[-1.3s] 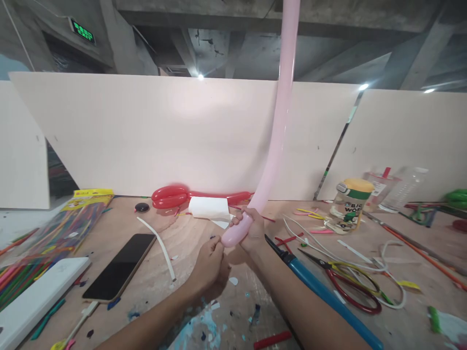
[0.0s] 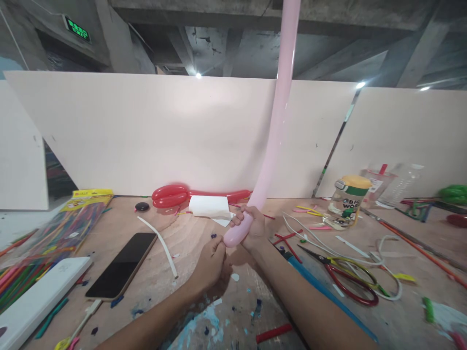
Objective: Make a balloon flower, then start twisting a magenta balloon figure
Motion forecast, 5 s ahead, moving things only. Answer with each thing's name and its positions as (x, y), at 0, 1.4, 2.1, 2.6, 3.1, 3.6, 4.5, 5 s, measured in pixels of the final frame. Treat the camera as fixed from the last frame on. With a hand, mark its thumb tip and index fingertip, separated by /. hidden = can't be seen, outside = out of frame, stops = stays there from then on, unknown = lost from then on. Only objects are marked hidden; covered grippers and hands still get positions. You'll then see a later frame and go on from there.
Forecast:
long pink balloon: (283, 87) (282, 93) (274, 93) (291, 87) (311, 79) (306, 78) (314, 111) (298, 105)
left hand: (225, 244)/(225, 253) (218, 234)/(219, 242) (221, 221)/(224, 232) (228, 232)/(229, 243) (237, 245)/(231, 260) (238, 249)/(231, 264) (221, 225)/(220, 242) (227, 239)/(228, 257)
right hand: (246, 209)/(246, 212) (226, 212)/(217, 218) (214, 218)/(206, 219) (241, 199)/(241, 201) (249, 205)/(252, 210) (249, 209)/(253, 213) (224, 219)/(218, 233) (218, 218)/(215, 234)

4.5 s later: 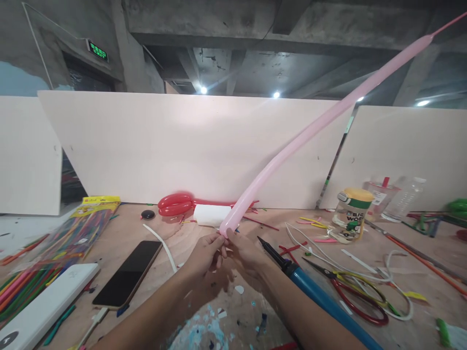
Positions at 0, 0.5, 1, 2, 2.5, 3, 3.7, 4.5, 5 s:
long pink balloon: (314, 128) (299, 123) (216, 112) (119, 210) (123, 214) (119, 217) (114, 234) (121, 255) (134, 247)
left hand: (226, 235)/(226, 252) (233, 249)/(233, 267) (235, 264)/(241, 228) (219, 226)/(218, 226) (220, 230)/(224, 223) (221, 232)/(225, 223) (221, 219)/(230, 218) (226, 231)/(236, 212) (236, 253)/(227, 202)
right hand: (229, 228)/(223, 243) (223, 227)/(220, 243) (215, 251)/(219, 252) (224, 233)/(218, 241) (227, 230)/(220, 234) (224, 231)/(226, 242) (220, 224)/(215, 220) (226, 221)/(223, 231) (238, 223)/(249, 239)

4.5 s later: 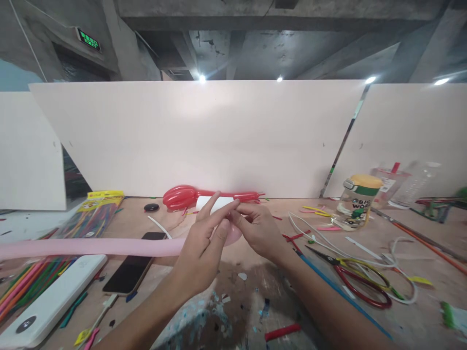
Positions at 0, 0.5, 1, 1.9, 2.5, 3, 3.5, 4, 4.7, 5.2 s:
long pink balloon: (120, 247) (133, 238) (130, 235) (113, 254) (141, 222) (144, 221) (140, 223) (128, 256) (135, 237) (136, 231)
left hand: (227, 221)/(237, 202) (237, 243)/(226, 191) (240, 246)/(227, 192) (232, 240)/(222, 191) (244, 257)/(224, 193) (231, 237)/(216, 190) (228, 240)/(220, 188) (246, 258)/(229, 193) (253, 270)/(228, 193) (233, 247)/(220, 188)
right hand: (227, 211)/(223, 221) (239, 213)/(251, 228) (239, 212)/(244, 227) (233, 210)/(241, 226) (240, 211)/(252, 229) (234, 212)/(238, 228) (237, 206)/(237, 213) (236, 208)/(232, 211) (242, 207)/(250, 223) (232, 208)/(227, 213)

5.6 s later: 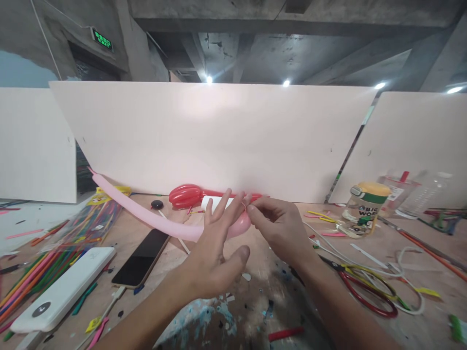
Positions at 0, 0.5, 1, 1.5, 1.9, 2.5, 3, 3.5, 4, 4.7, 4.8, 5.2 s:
long pink balloon: (157, 222) (163, 217) (174, 227) (134, 261) (136, 238) (162, 134) (220, 117) (217, 123) (171, 151) (242, 120) (241, 125) (267, 108)
left hand: (251, 249)/(245, 192) (259, 268)/(275, 233) (260, 301)/(278, 277) (247, 232)/(239, 213) (234, 227)/(239, 213) (227, 195)/(219, 189) (252, 216)/(253, 209) (243, 215)/(245, 213) (235, 204)/(230, 196) (253, 206)/(257, 205) (252, 204)/(257, 201) (263, 213)/(268, 200)
right hand: (248, 207)/(249, 220) (266, 192)/(268, 198) (277, 196)/(286, 198) (255, 198)/(251, 206) (251, 214)/(244, 203) (275, 209)/(277, 197) (256, 223)/(246, 231) (251, 219)/(240, 235) (266, 195)/(265, 200) (256, 198)/(254, 198) (255, 200)/(251, 202) (266, 197)/(257, 201)

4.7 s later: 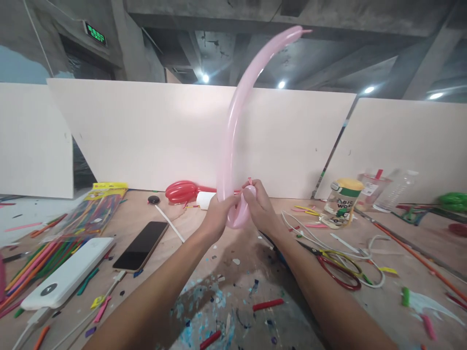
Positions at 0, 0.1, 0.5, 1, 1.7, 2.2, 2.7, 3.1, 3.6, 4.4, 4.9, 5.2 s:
long pink balloon: (233, 122) (232, 126) (253, 112) (254, 141) (267, 148) (304, 189) (300, 188) (279, 175) (276, 195) (290, 135) (302, 162) (282, 166)
left hand: (241, 197)/(245, 196) (241, 195)/(245, 193) (250, 202)/(255, 192) (230, 186)/(256, 202) (225, 194)/(243, 221) (220, 215)/(235, 222) (233, 212)/(233, 209) (235, 215)/(238, 215) (238, 209)/(237, 193) (227, 205)/(245, 214) (226, 201)/(244, 225) (228, 201)/(248, 222)
right hand: (245, 190)/(244, 191) (243, 192)/(241, 194) (253, 190)/(245, 193) (248, 193)/(241, 195) (242, 204)/(236, 206) (227, 197)/(233, 201) (236, 184)/(241, 190) (240, 203)/(236, 191) (243, 204)/(255, 208) (238, 200)/(238, 203) (241, 209)/(239, 204) (245, 200)/(238, 205)

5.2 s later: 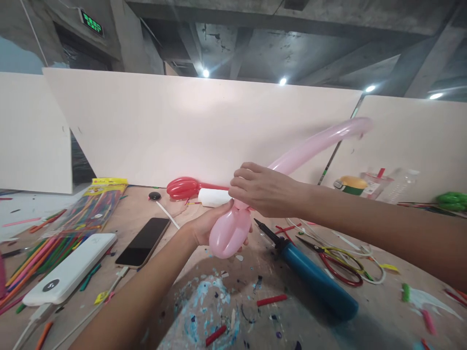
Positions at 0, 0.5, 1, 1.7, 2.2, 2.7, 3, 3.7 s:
long pink balloon: (288, 162) (266, 144) (253, 141) (233, 145) (266, 163) (291, 148) (300, 150) (322, 225)
left hand: (232, 197)/(252, 218) (227, 196)/(244, 214) (229, 197)/(242, 202) (229, 194)/(234, 191) (240, 216)/(245, 220) (217, 194)/(249, 204) (226, 235)/(247, 219) (236, 181)/(231, 142)
right hand: (249, 196)/(243, 201) (252, 189)/(240, 182) (238, 202)/(239, 209) (241, 203)/(239, 211) (242, 221)/(235, 224) (230, 193)/(231, 196) (242, 194)/(244, 202) (245, 142)/(246, 152)

